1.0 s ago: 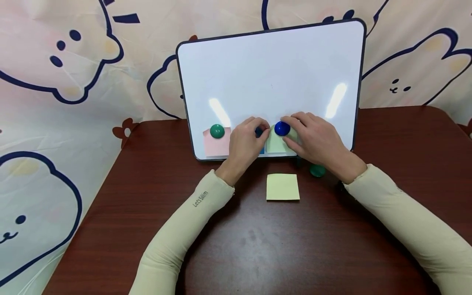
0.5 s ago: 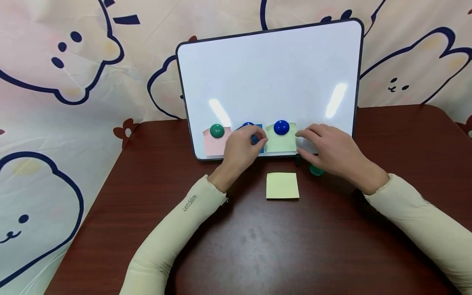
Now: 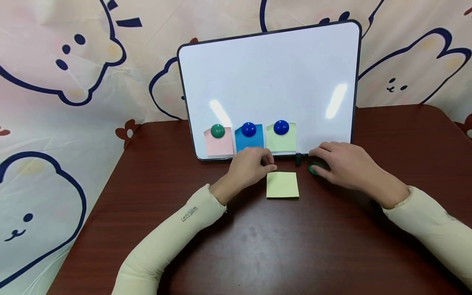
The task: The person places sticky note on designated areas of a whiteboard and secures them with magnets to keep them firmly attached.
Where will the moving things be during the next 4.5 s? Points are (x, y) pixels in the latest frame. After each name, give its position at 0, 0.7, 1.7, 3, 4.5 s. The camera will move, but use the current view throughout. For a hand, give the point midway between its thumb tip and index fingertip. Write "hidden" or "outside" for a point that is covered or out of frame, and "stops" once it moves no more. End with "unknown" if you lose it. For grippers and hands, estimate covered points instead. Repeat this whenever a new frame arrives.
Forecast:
yellow sticky note: (282, 184) (282, 184) (282, 185) (289, 159) (310, 140)
round green magnet: (315, 170) (316, 168) (317, 176) (330, 177) (330, 177)
left hand: (269, 165) (266, 175) (265, 175) (269, 150) (291, 131)
right hand: (307, 162) (311, 172) (313, 179) (326, 180) (326, 179)

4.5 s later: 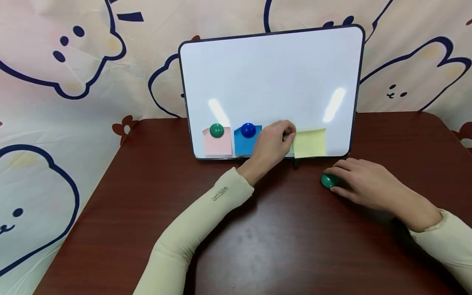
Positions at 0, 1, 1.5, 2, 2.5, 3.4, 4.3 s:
round green magnet: (329, 180) (327, 174) (322, 162) (319, 152) (317, 145) (315, 132) (310, 129)
right hand: (325, 182) (323, 177) (318, 165) (315, 156) (313, 148) (310, 135) (307, 131)

